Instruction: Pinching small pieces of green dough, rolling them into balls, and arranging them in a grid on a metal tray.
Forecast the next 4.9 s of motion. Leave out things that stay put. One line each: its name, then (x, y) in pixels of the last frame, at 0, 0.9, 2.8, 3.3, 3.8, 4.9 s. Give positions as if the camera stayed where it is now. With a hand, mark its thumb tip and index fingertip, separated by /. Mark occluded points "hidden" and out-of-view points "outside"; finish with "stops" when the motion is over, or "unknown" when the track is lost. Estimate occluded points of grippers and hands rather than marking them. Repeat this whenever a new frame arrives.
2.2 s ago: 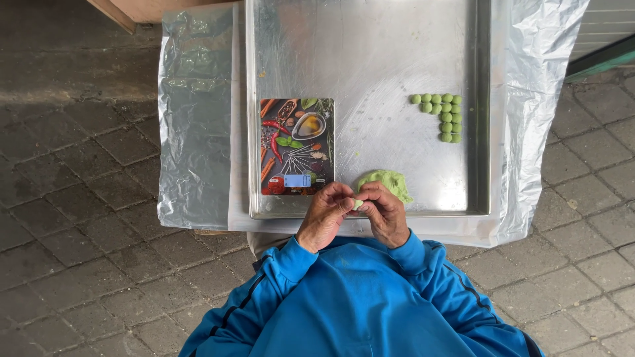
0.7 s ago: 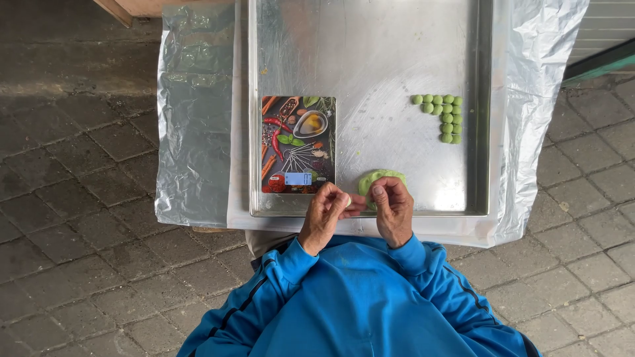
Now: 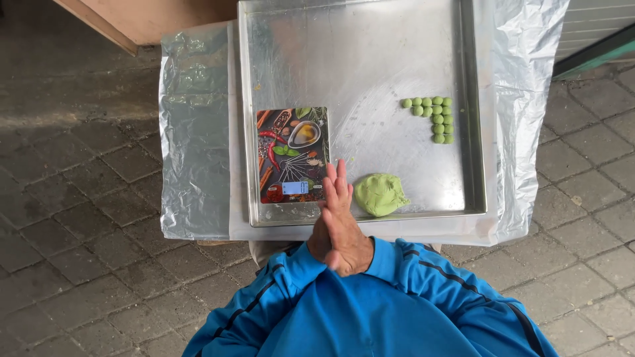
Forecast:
left hand: (312, 199)/(324, 181) (296, 206)/(322, 156) (296, 204)/(315, 159) (293, 201)/(333, 160) (298, 224)/(309, 174) (319, 235)/(329, 175)
right hand: (333, 238)/(331, 189) (330, 252)/(324, 189) (334, 237)/(329, 170) (333, 236)/(326, 177) (323, 237)/(314, 183) (333, 236)/(336, 184)

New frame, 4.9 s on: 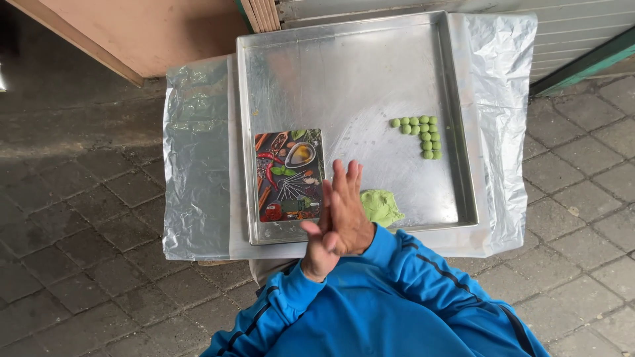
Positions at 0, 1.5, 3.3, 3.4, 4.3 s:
left hand: (313, 243)/(321, 186) (278, 214)/(298, 170) (294, 214)/(311, 182) (297, 233)/(294, 219) (301, 228)/(321, 191)
right hand: (328, 246)/(328, 195) (307, 279)/(288, 227) (335, 242)/(326, 193) (333, 243)/(323, 194) (321, 256)/(310, 205)

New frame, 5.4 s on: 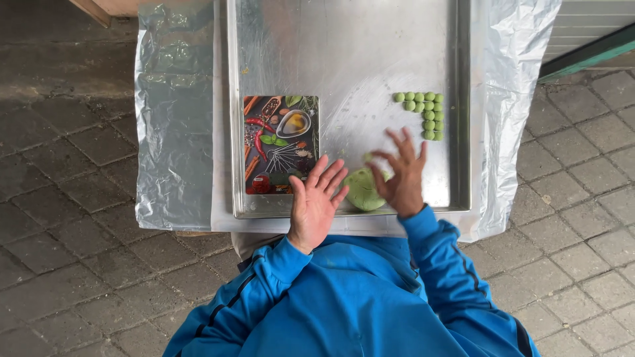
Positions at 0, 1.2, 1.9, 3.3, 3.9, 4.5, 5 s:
small green dough ball: (368, 159) (396, 105) stops
left hand: (286, 178)/(324, 156) (283, 187)/(317, 167) (362, 206)/(370, 189) (379, 211)/(384, 187) (375, 201)/(385, 180) stops
right hand: (369, 163)/(372, 157) (415, 115)/(403, 107) (397, 169)/(395, 158) (384, 202)/(389, 188) (380, 201)/(387, 187) (388, 208)/(392, 202) (391, 210)/(391, 198)

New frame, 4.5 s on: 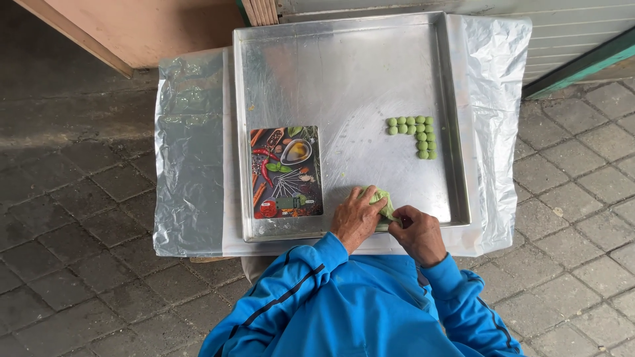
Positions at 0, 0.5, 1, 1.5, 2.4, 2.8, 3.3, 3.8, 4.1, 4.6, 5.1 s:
small green dough piece: hidden (393, 220) (315, 194) (286, 168) (286, 168) (286, 168) (291, 166) (341, 214) (339, 219) (288, 166) (279, 154)
left hand: (377, 214)/(383, 202) (375, 218)/(381, 197) (312, 195)/(313, 189) (271, 169)/(271, 157) (247, 168)/(249, 153) (269, 175)/(260, 151) (298, 173)/(289, 166) (344, 217)/(346, 208) (344, 219)/(347, 217) (286, 167)/(285, 160) (260, 170)/(253, 144)
right hand: (391, 224)/(394, 218) (392, 225)/(391, 214) (341, 205)/(338, 198) (391, 198)/(390, 195) (387, 200)/(387, 200) (387, 199)/(386, 198) (390, 198)/(387, 194) (341, 213)/(344, 205) (349, 219)/(350, 215) (383, 203)/(378, 199) (393, 198)/(391, 194)

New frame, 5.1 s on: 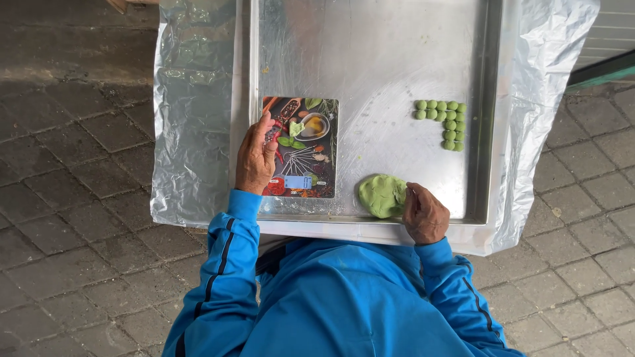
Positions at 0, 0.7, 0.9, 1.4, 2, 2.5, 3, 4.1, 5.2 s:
small green dough piece: (296, 129) (296, 129) (296, 129) (295, 129) (334, 172) (372, 213) (366, 213) (365, 220) (353, 211)
left hand: (274, 144)/(268, 112) (259, 141)/(258, 111) (259, 141)/(259, 111) (293, 138)/(290, 119) (368, 211)/(366, 213) (365, 217)/(366, 211) (359, 215)/(360, 207) (359, 219)/(363, 214) (348, 213)/(356, 213)
right hand: (411, 188)/(409, 184) (410, 187)/(408, 184) (409, 187)/(408, 184) (409, 186)/(407, 182) (361, 218)/(363, 202) (377, 213)/(374, 204) (367, 209)/(364, 202) (366, 227)/(363, 223) (354, 219)/(353, 211)

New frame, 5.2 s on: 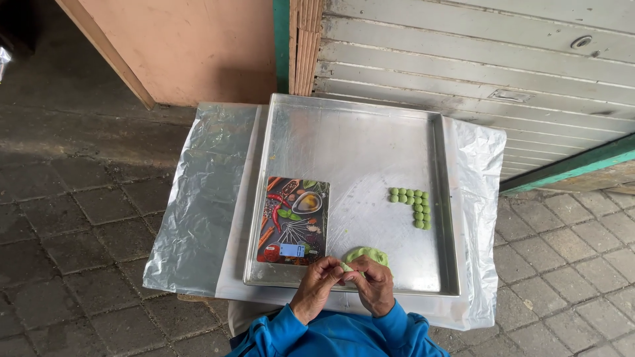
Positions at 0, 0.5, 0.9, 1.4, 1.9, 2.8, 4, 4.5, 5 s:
small green dough piece: (346, 268) (351, 280) (354, 288) (357, 286) (347, 281) (347, 278) (354, 275) (349, 277) (344, 272)
left hand: (342, 270)/(348, 274) (348, 273)/(349, 278) (350, 279)/(353, 292) (351, 280)/(358, 291) (345, 279)/(350, 282) (345, 280)/(352, 269) (344, 271)/(348, 271) (345, 277)/(349, 268) (339, 270)/(347, 274)
right hand: (346, 276)/(345, 270) (355, 283)/(351, 279) (354, 297)/(353, 277) (361, 293)/(357, 281) (355, 287)/(347, 279) (353, 273)/(359, 265) (351, 282)/(353, 279) (357, 277)/(352, 274) (345, 279)/(344, 269)

